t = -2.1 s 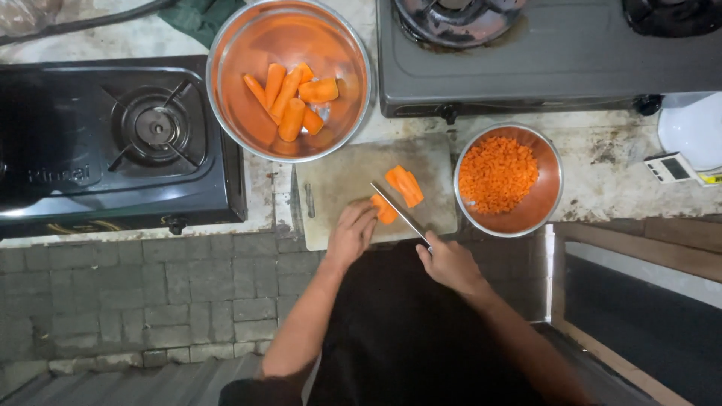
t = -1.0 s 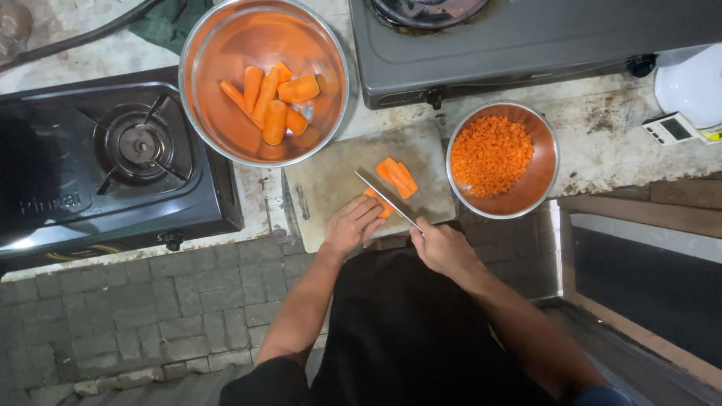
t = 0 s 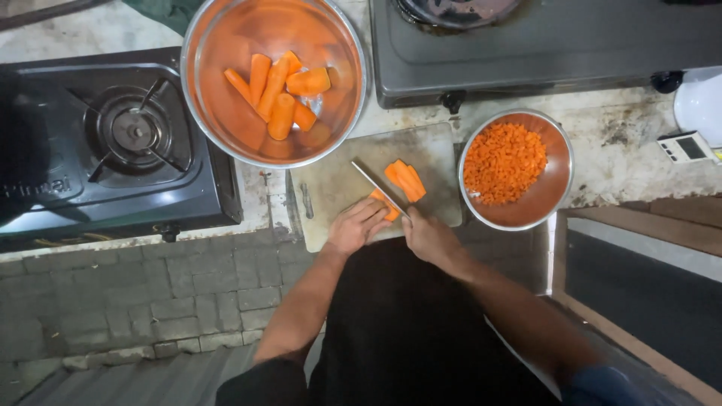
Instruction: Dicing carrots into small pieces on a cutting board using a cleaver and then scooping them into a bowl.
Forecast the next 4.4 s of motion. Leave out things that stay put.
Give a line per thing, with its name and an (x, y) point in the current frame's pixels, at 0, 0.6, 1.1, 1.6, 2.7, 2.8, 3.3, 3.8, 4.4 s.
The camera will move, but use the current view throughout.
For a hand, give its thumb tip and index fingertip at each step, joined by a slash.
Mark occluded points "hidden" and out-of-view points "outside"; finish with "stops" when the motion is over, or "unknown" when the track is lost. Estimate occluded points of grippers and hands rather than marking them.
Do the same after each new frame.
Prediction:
steel cleaver: (380, 188) (396, 211) (389, 205) (374, 190) (389, 207) (388, 208) (378, 195) (389, 208) (379, 201)
right hand: (404, 221)/(409, 217) (423, 242)/(428, 244) (418, 238)/(426, 244) (400, 221)/(407, 218) (416, 242)/(424, 244) (416, 240)/(422, 240) (400, 223)/(405, 222) (415, 243)/(418, 240) (405, 232)/(410, 227)

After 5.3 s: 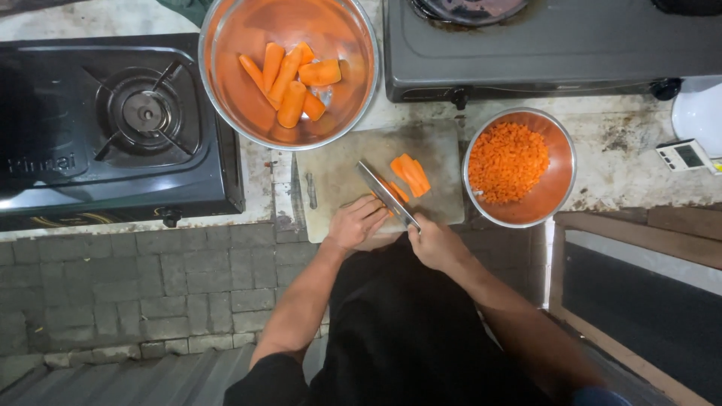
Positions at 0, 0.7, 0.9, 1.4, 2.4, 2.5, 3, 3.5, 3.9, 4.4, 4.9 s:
steel cleaver: (388, 195) (378, 187) (383, 184) (424, 176) (393, 205) (395, 203) (394, 197) (393, 197) (392, 195) (391, 197) (377, 196)
carrot slices cut into strips and dice: (391, 196) (392, 194) (390, 210) (396, 203) (379, 203) (379, 203) (378, 192) (377, 195) (374, 198) (377, 194) (377, 206)
left hand: (386, 213)/(386, 210) (387, 211)/(387, 208) (387, 211)/(386, 208) (384, 212)/(406, 194) (387, 212)/(373, 190) (387, 211)/(374, 191) (389, 203)/(370, 181) (382, 205)/(374, 191) (381, 198)/(376, 189) (385, 207)/(382, 198) (384, 210)/(382, 205)
right hand: (411, 227)/(415, 229) (399, 216)/(404, 214) (405, 212)/(409, 212) (433, 211)/(440, 219) (415, 240)/(421, 236) (415, 240)/(422, 238) (416, 232)/(424, 225) (416, 232)/(423, 225) (415, 232)/(422, 224) (414, 231)/(424, 228) (408, 229)/(416, 222)

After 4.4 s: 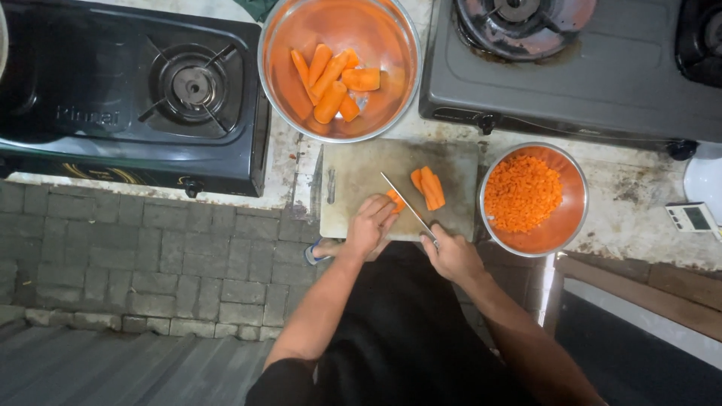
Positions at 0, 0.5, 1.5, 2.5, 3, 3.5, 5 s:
steel cleaver: (407, 205) (395, 202) (425, 187) (417, 207) (413, 213) (404, 196) (386, 183)
left hand: (400, 214)/(398, 205) (399, 215)/(399, 211) (395, 197)/(397, 194) (399, 217)/(391, 197) (406, 220)/(400, 206) (402, 217)/(399, 209) (400, 211)/(398, 203)
right hand: (424, 241)/(434, 240) (419, 238)/(428, 233) (441, 222)/(438, 230) (433, 243)/(443, 249) (431, 247)/(444, 251) (427, 232)/(437, 233) (409, 213)/(417, 209)

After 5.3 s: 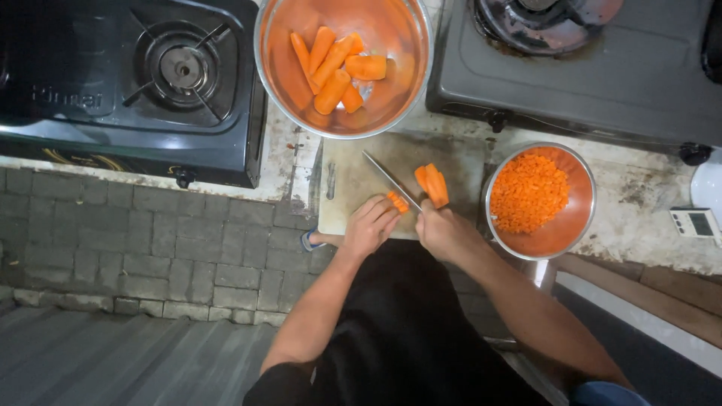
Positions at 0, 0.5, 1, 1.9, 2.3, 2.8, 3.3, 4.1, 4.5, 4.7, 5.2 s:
right hand: (417, 218)/(425, 218) (418, 222)/(425, 221) (410, 210)/(415, 206) (409, 211)/(413, 205) (418, 229)/(425, 226) (406, 217)/(412, 212) (410, 225)/(419, 227) (405, 215)/(411, 213) (409, 230)/(416, 227) (405, 223)/(411, 222) (411, 230)/(418, 224)

